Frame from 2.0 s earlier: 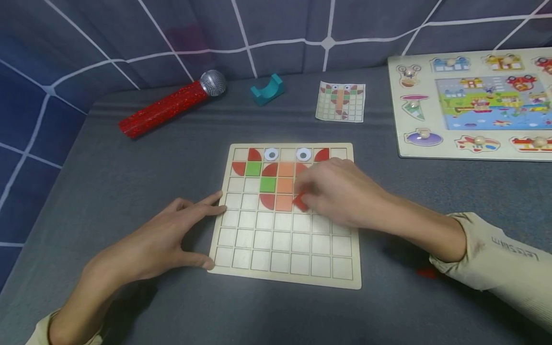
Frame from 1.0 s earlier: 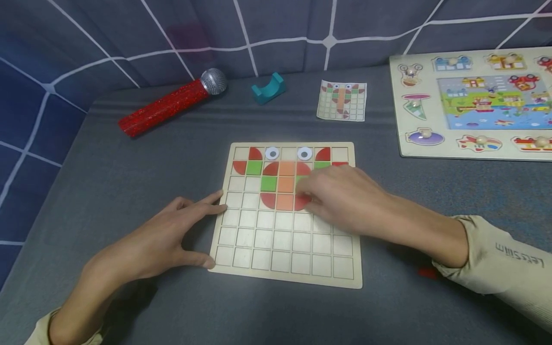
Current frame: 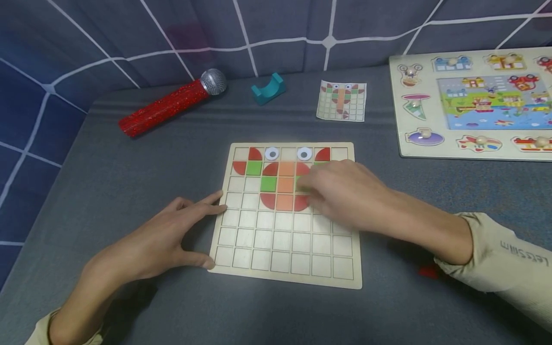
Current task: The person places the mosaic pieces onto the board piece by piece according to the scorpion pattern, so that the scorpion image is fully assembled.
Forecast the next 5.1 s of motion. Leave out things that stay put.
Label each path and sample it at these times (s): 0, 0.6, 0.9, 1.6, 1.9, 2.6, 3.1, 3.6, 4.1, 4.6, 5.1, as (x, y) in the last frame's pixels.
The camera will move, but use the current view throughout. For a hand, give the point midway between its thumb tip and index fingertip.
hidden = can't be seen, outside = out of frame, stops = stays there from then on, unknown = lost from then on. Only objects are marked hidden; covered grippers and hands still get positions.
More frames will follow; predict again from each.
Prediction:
orange square mosaic piece: hidden hidden hidden hidden hidden hidden (452, 231) (443, 229) (375, 224) (299, 220) (280, 222)
right hand: (301, 197) (307, 189) (308, 191) (352, 212) (399, 230) (426, 266) (445, 234) (441, 232) (371, 232) (297, 224) (277, 223)

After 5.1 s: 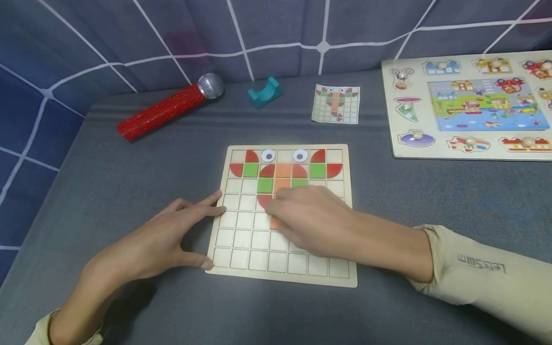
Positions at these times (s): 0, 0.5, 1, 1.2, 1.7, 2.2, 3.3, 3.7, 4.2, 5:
red quarter-circle mosaic piece: hidden hidden hidden hidden hidden hidden (449, 271) (443, 261) (397, 242) (309, 241)
right hand: (274, 223) (272, 226) (273, 230) (273, 231) (284, 234) (348, 243) (444, 270) (441, 257) (394, 245) (306, 244)

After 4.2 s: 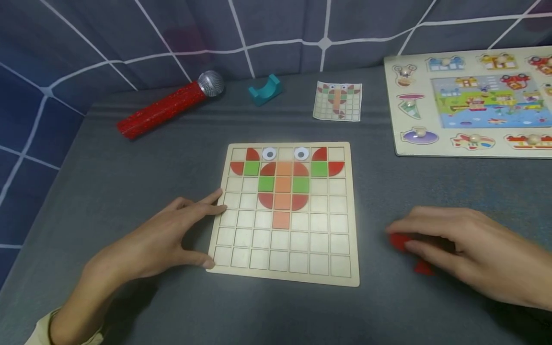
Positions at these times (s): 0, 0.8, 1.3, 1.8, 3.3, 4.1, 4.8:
red quarter-circle mosaic piece: (400, 241) (310, 240) (281, 240) stops
red triangle mosaic piece: hidden hidden hidden hidden hidden (436, 260) (424, 252)
right hand: (396, 244) (308, 243) (286, 244) (286, 245) (340, 251) (424, 265) (413, 255)

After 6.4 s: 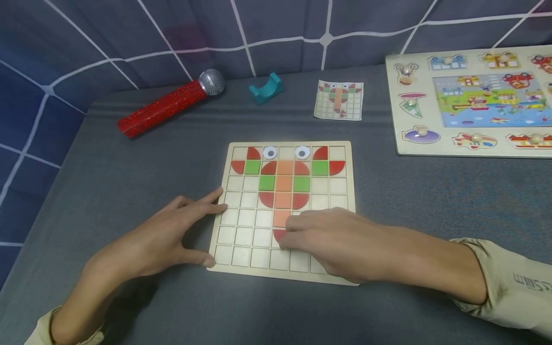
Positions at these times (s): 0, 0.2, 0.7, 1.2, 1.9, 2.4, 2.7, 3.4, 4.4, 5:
red triangle mosaic piece: (424, 266) (424, 266) (424, 266) (424, 266) (424, 266) (424, 266) (423, 267) (399, 265) (299, 264) (296, 262)
right hand: (297, 251) (292, 252) (293, 253) (294, 253) (346, 255) (412, 278) (415, 275) (392, 274) (294, 269) (292, 264)

